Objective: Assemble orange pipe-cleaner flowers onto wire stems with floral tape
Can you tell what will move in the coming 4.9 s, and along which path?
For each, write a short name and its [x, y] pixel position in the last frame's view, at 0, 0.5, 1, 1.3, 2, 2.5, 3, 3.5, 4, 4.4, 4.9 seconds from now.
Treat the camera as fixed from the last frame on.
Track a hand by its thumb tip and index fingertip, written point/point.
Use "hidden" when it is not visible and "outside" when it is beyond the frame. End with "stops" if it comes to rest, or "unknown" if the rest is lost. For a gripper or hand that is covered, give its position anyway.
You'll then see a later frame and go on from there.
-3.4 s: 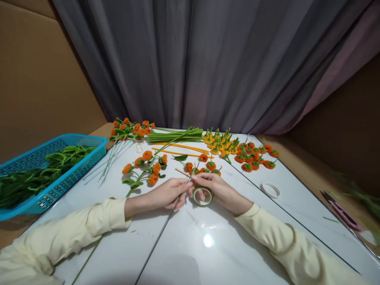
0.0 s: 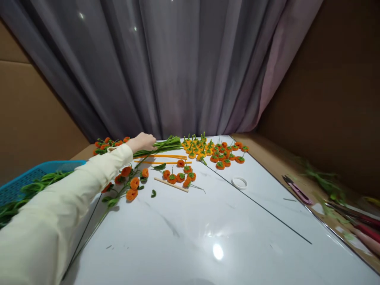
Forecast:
green pipe cleaner: [161, 142] [162, 130] [190, 196] [183, 207] [171, 207] [178, 201] [177, 212] [178, 211] [179, 210] [174, 213] [161, 222]
left hand: [157, 148]/[151, 147] [155, 136]/[156, 137] [204, 197]/[201, 189] [184, 201]/[189, 212] [180, 203]/[181, 207] [178, 204]/[182, 205] [174, 213]/[182, 220] [175, 211]/[184, 217] [175, 215]/[180, 223] [175, 215]/[182, 223] [176, 219]/[178, 227]

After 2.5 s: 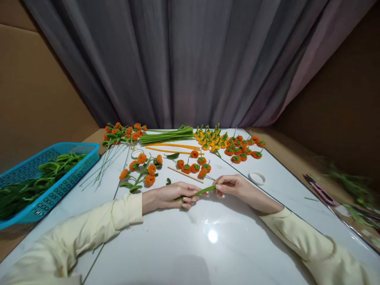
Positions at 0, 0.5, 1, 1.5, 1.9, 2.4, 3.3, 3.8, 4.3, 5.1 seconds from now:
green pipe cleaner: [199, 192] [199, 203] [200, 202] [201, 201] [195, 204] [183, 211] [183, 208] stops
red-handled wire cutters: [373, 225] [373, 225] [373, 225] [373, 225] [373, 225] [373, 225] [373, 225] [373, 225] [378, 233] outside
left hand: [200, 195]/[204, 196] [197, 204]/[204, 211] [197, 202]/[206, 208] [197, 205]/[203, 214] [198, 206]/[204, 214] [201, 210]/[201, 217] [202, 205]/[200, 216] [205, 200]/[208, 209] [203, 201]/[206, 211] [206, 199]/[207, 209]
right hand: [216, 187]/[217, 193] [219, 195]/[224, 198] [220, 196]/[225, 199] [223, 203]/[223, 207] [217, 206]/[222, 212] [206, 211]/[208, 218] [217, 197]/[213, 194] unknown

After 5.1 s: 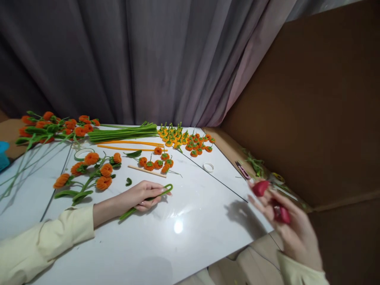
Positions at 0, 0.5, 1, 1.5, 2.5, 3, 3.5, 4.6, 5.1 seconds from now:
green pipe cleaner: [147, 201] [164, 191] [164, 190] [165, 192] [169, 196] [170, 197] [170, 197] [167, 193] [167, 194]
red-handled wire cutters: [267, 198] [189, 223] [181, 227] [178, 227] [174, 225] [174, 229] stops
left hand: [168, 190]/[169, 198] [169, 189]/[163, 200] [164, 192]/[156, 207] [165, 194]/[159, 209] [167, 199]/[166, 212] [165, 200]/[171, 207] [163, 201]/[174, 198] [163, 196]/[166, 203] [162, 196]/[167, 203]
right hand: [268, 193]/[260, 182] [191, 215]/[176, 209] [181, 226]/[168, 218] [178, 235]/[167, 224] [169, 215]/[167, 223] [166, 210]/[168, 233] [166, 217]/[169, 230] [169, 212]/[166, 232] [169, 211]/[165, 234]

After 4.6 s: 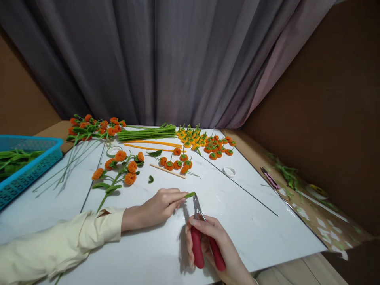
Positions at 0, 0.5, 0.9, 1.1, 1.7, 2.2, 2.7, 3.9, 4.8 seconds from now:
green pipe cleaner: [188, 196] [188, 197] [176, 205] [176, 204] [179, 205] [185, 201] [177, 167] [184, 193] [186, 188]
red-handled wire cutters: [204, 235] [203, 235] [210, 230] [211, 229] [215, 226] [216, 228] [215, 188] [207, 195] [207, 195]
left hand: [185, 198]/[187, 205] [184, 198]/[188, 206] [188, 205]/[182, 217] [187, 204]/[185, 213] [164, 212]/[188, 215] [184, 205]/[186, 214] [175, 173]/[180, 178] [183, 201]/[174, 214] [172, 197]/[168, 200]
right hand: [192, 216]/[189, 235] [192, 215]/[189, 238] [200, 209]/[196, 226] [203, 208]/[198, 220] [210, 211]/[203, 217] [210, 213]/[200, 217] [210, 193]/[213, 193] [201, 186]/[206, 190] [204, 180]/[204, 182]

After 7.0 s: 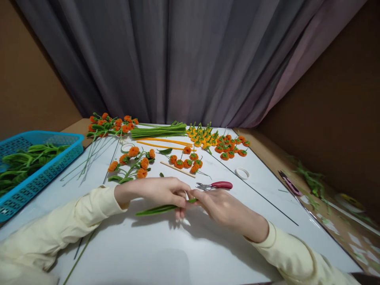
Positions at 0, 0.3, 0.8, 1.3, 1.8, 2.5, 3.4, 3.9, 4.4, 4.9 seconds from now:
green pipe cleaner: [167, 207] [170, 202] [169, 196] [171, 198] [179, 193] [160, 208] [173, 207] [172, 212] [183, 207] [179, 200]
red-handled wire cutters: [216, 188] [216, 192] [222, 196] [221, 229] [212, 228] [207, 236] [204, 231] [200, 227] [212, 226] [210, 227]
left hand: [194, 206]/[191, 211] [197, 196]/[191, 204] [192, 184]/[190, 193] [191, 190]/[190, 190] [188, 194]/[188, 195] [184, 202]/[186, 197] [196, 189]/[194, 198] [198, 199]/[193, 192] [196, 194]/[197, 197] [194, 185]/[190, 195]
right hand: [199, 201]/[189, 195] [216, 215]/[214, 173] [223, 203]/[230, 172] [229, 223]/[208, 223] [215, 223]/[200, 228] [212, 227]/[188, 235] [212, 229]/[182, 220] [209, 225]/[183, 218] [221, 224]/[194, 214] [217, 226]/[193, 217]

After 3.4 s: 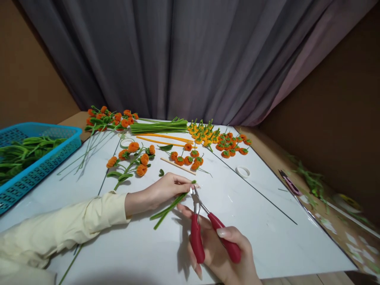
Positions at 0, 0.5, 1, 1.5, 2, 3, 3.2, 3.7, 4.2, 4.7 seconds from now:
green pipe cleaner: [174, 203] [173, 208] [185, 204] [180, 197] [174, 206] [189, 195] [193, 197] [199, 198] [193, 197] [188, 196]
red-handled wire cutters: [207, 229] [203, 225] [216, 224] [214, 226] [217, 228] [208, 232] [208, 234] [211, 237] [215, 238] [221, 235]
left hand: [198, 186]/[196, 195] [199, 196]/[195, 189] [199, 191]/[198, 195] [197, 182]/[191, 192] [200, 191]/[195, 197] [194, 196]/[191, 207] [195, 198]/[197, 206] [197, 201]/[203, 204] [201, 202]/[206, 201] [200, 195]/[198, 210]
right hand: [215, 227]/[184, 217] [212, 223]/[186, 216] [225, 223]/[197, 212] [220, 224]/[195, 215] [222, 217]/[195, 221] [199, 224]/[192, 225] [199, 218]/[195, 231] [202, 227]/[195, 234] [203, 219]/[204, 241] [213, 213]/[210, 229]

